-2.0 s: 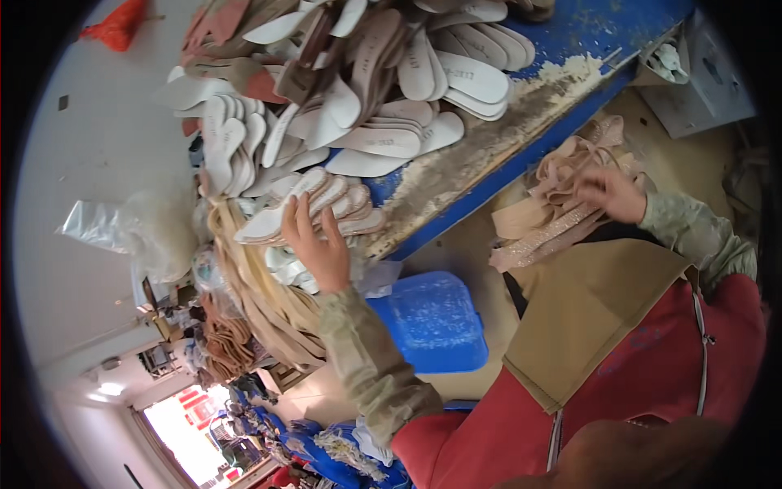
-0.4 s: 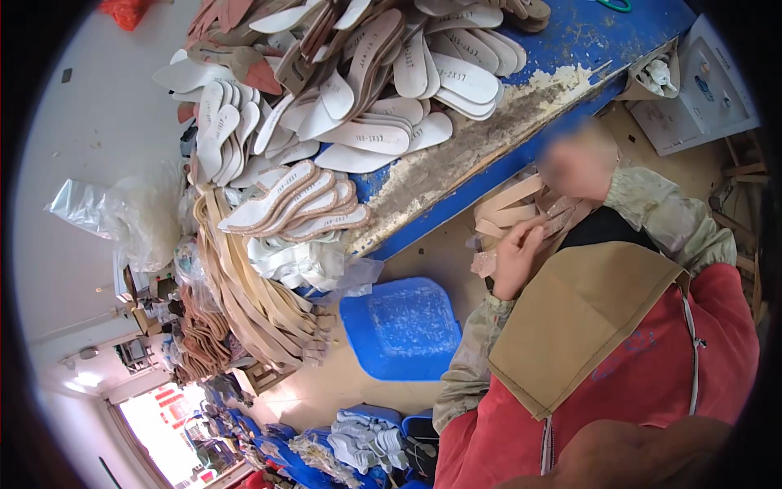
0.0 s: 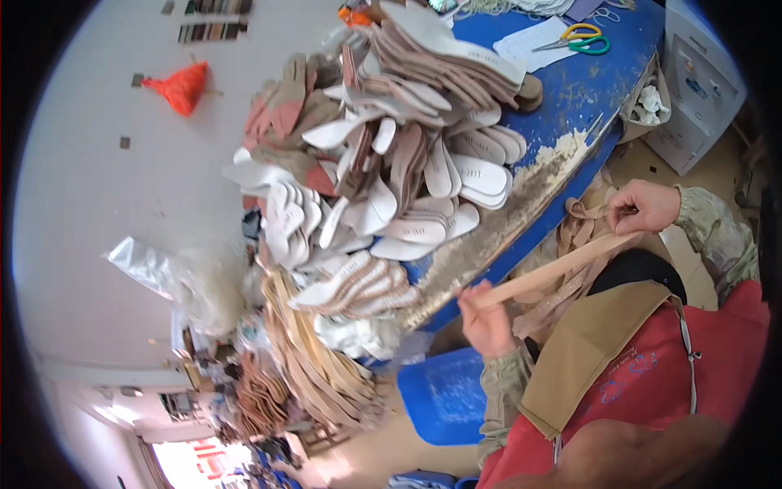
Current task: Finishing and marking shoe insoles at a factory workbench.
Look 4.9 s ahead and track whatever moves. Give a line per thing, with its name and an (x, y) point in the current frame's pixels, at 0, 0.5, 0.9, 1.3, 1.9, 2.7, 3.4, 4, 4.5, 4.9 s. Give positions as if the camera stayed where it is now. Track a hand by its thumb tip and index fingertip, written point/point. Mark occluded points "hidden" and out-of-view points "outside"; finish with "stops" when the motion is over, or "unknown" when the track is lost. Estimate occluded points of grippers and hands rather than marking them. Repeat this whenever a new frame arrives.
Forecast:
white pointed insole: (335, 131) (335, 131) (335, 131) (335, 131) (335, 131) (330, 124) (464, 251) stops
long beige trim strip: (552, 269) (584, 225) (592, 249) (601, 209) (598, 194) (575, 210) (540, 231) (407, 287) (397, 295) (401, 288)
small metal thread snips: hidden hidden (622, 241) hidden hidden (600, 197) (564, 213) (410, 270) (387, 281) (387, 270)
left hand: (469, 297)/(467, 287) (603, 277)/(588, 235) (596, 262)/(586, 221) (589, 248)/(566, 206) (586, 218)/(566, 188) (313, 110)/(311, 115) (412, 287)/(387, 287) (397, 301)/(385, 297) (392, 305)/(370, 300) (394, 301)/(386, 294)

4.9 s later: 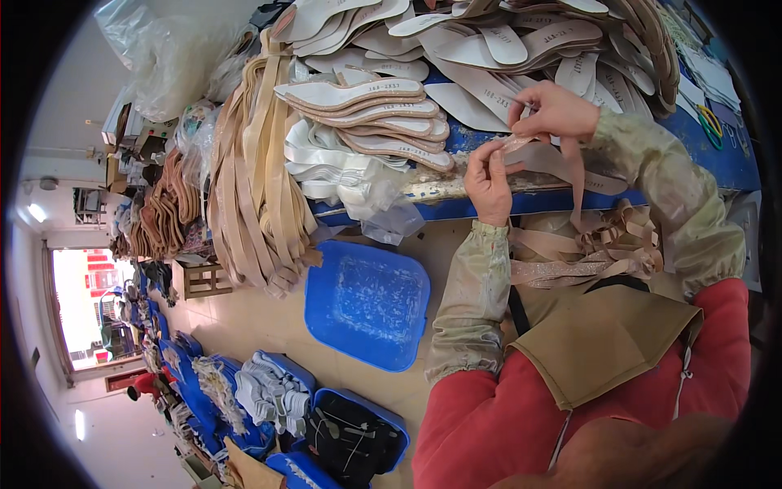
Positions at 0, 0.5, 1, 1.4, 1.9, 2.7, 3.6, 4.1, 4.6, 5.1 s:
white pointed insole: (552, 163) (574, 169) (579, 164) (583, 171) (599, 169) (621, 173) (629, 139) (612, 140) (645, 229) (647, 253)
long beige trim strip: (525, 143) (546, 150) (565, 157) (589, 169) (608, 166) (631, 173) (647, 150) (650, 198) (671, 207) (657, 208)
small metal thread snips: (528, 109) (579, 133) (593, 145) (608, 168) (617, 162) hidden (651, 172) (666, 202) (684, 206) (684, 209)
left hand: (499, 153)/(489, 136) (519, 155)/(518, 147) (539, 159)/(537, 152) (582, 169)/(585, 157) (600, 167)/(604, 156) (598, 184)/(594, 159) (648, 152)/(642, 143) (609, 130)/(620, 145) (669, 231)/(658, 199) (649, 219)/(639, 206)
right hand: (528, 138)/(527, 141) (568, 143)/(565, 143) (586, 158)/(586, 152) (599, 173)/(600, 167) (614, 174)/(617, 173) (644, 184)/(650, 180) (649, 175)/(654, 174) (654, 213)/(651, 213) (678, 213)/(673, 210) (677, 223)/(674, 224)

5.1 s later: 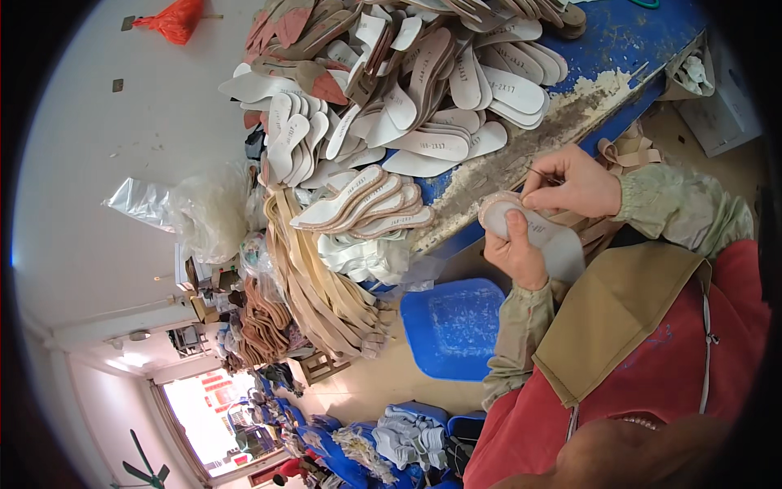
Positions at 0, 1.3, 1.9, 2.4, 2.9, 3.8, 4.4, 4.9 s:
white pointed insole: (540, 237) (482, 239) (470, 240) (489, 250) (482, 254) (496, 242) (590, 222) (573, 224)
long beige trim strip: (517, 198) (547, 220) (561, 234) (551, 236) (545, 227) (553, 206) (702, 142) (702, 142)
small metal thread snips: (545, 178) (563, 199) hidden hidden hidden hidden (614, 141) (600, 202)
left hand: (521, 208)/(511, 200) (495, 213)/(488, 207) (485, 233)/(492, 206) (489, 238)/(489, 222) (484, 241)/(484, 226) (498, 213)/(503, 210) (609, 173)/(585, 154) (574, 171)/(583, 158)
right hand: (537, 202)/(536, 204) (554, 222)/(558, 224) (551, 207)/(553, 209) (552, 228)/(551, 228) (539, 219)/(538, 220) (560, 236)/(568, 233) (613, 150)/(623, 154) (610, 204)/(609, 198)

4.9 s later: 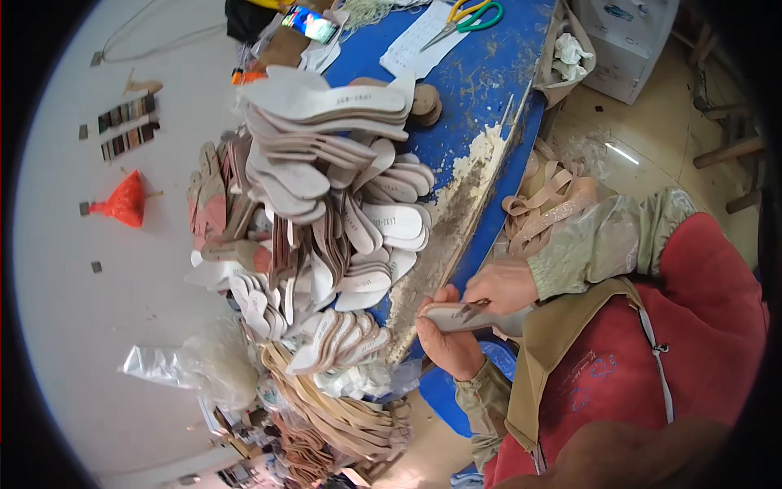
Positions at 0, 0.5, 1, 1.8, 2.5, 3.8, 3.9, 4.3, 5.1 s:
white pointed insole: (474, 318) (462, 334) (306, 368) (308, 339) stops
long beige trim strip: (544, 210) (450, 305) (437, 315) (473, 342) (456, 323) (463, 326) (459, 325) (453, 283) (421, 194)
small metal thread snips: (472, 308) (475, 299) (452, 299) (444, 305) (438, 311) (470, 321) (473, 304) (469, 275) (450, 175)
left hand: (421, 316)/(432, 294) (380, 349)/(391, 345) (304, 365)/(297, 367) (284, 329)/(285, 325) (356, 326)/(354, 322) (448, 311)/(458, 297) (433, 321)/(442, 308) (489, 295)/(503, 293) (167, 186)/(162, 175)
right hand: (482, 305)/(481, 299) (477, 320)/(484, 323) (454, 303)/(457, 300) (454, 317)/(455, 313) (448, 306)/(449, 302) (482, 324)/(488, 313) (473, 315)/(482, 303) (452, 289)/(459, 293) (436, 183)/(446, 188)

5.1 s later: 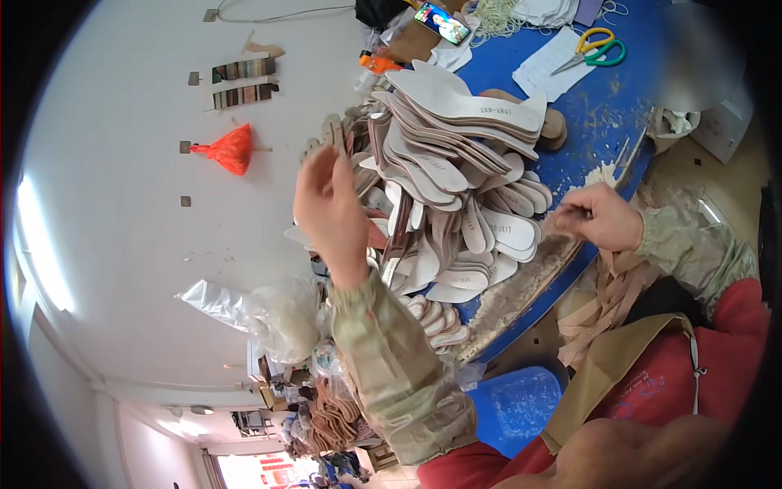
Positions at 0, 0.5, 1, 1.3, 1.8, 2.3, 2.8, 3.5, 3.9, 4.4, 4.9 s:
white pointed insole: (466, 103) (472, 103) (477, 112) (473, 112) (511, 282) (535, 271) (502, 282) (515, 278) (509, 286) (486, 302) (492, 303)
long beige trim strip: (553, 224) (551, 95) (552, 112) (552, 109) (638, 156) (599, 157) (477, 295) (459, 311) (463, 313) (440, 327) (448, 325)
small metal thread snips: (574, 214) (572, 157) (567, 116) hidden hidden hidden (489, 280) (446, 299) (462, 304) (440, 317) (453, 312)
left hand: (350, 161)/(341, 149) (421, 72)/(402, 63) (435, 63)/(426, 61) (434, 69)/(427, 71) (451, 298)/(447, 293) (496, 300)/(490, 297) (474, 305)/(450, 300) (464, 317)/(449, 309) (465, 320)/(459, 313) (440, 338)/(436, 333) (447, 331)/(445, 326)
right hand: (563, 217)/(569, 223) (546, 94)/(545, 99) (556, 118)/(550, 116) (558, 113)/(553, 112) (641, 103)/(638, 101) (597, 151)/(596, 152) (487, 297)/(492, 294) (457, 310)/(458, 309) (465, 312)/(465, 307) (446, 325)/(446, 321) (455, 323)/(456, 319)

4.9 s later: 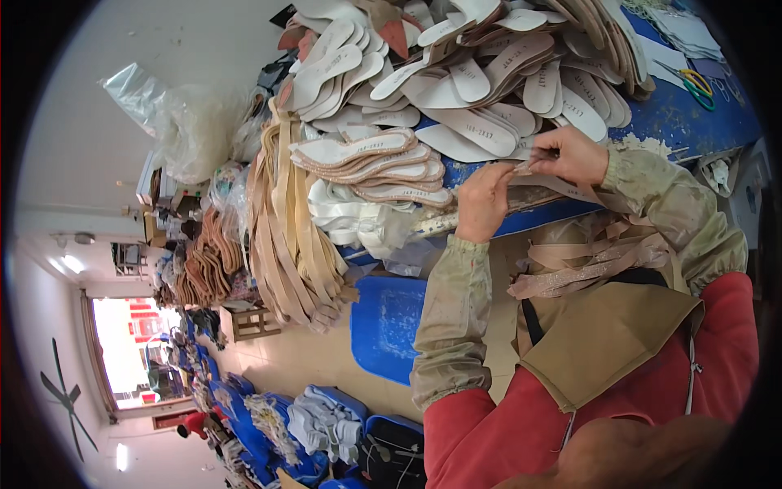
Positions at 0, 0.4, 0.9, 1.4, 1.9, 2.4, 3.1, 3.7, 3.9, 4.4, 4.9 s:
white pointed insole: (540, 182) (583, 189) (611, 187) (610, 188) (599, 150) (605, 154) (662, 217) (681, 263) (667, 261) (599, 251) (569, 229)
long beige trim strip: (520, 167) (575, 168) (608, 170) (613, 171) (613, 143) (629, 167) (668, 184) (672, 215) (658, 218) (614, 235) (617, 228)
small metal thread snips: (544, 153) (580, 165) (620, 181) (623, 165) (626, 147) (636, 179) (676, 187) (689, 218) (666, 226) (632, 241) (636, 210)
left hand: (511, 177)/(513, 166) (568, 187)/(573, 176) (599, 190)/(606, 178) (594, 188)/(598, 159) (604, 152)/(595, 129) (619, 163)/(621, 157) (666, 229)/(658, 214) (665, 230)/(653, 216) (662, 226)/(655, 213) (612, 239)/(606, 231) (590, 207)/(581, 199)
right hand: (539, 168)/(542, 164) (587, 175)/(595, 172) (628, 191)/(633, 192) (621, 179)/(624, 177) (628, 158)/(630, 155) (635, 186)/(644, 186) (673, 201)/(668, 197) (687, 235)/(687, 234) (668, 238)/(670, 241) (628, 253)/(633, 254) (629, 229)/(632, 233)

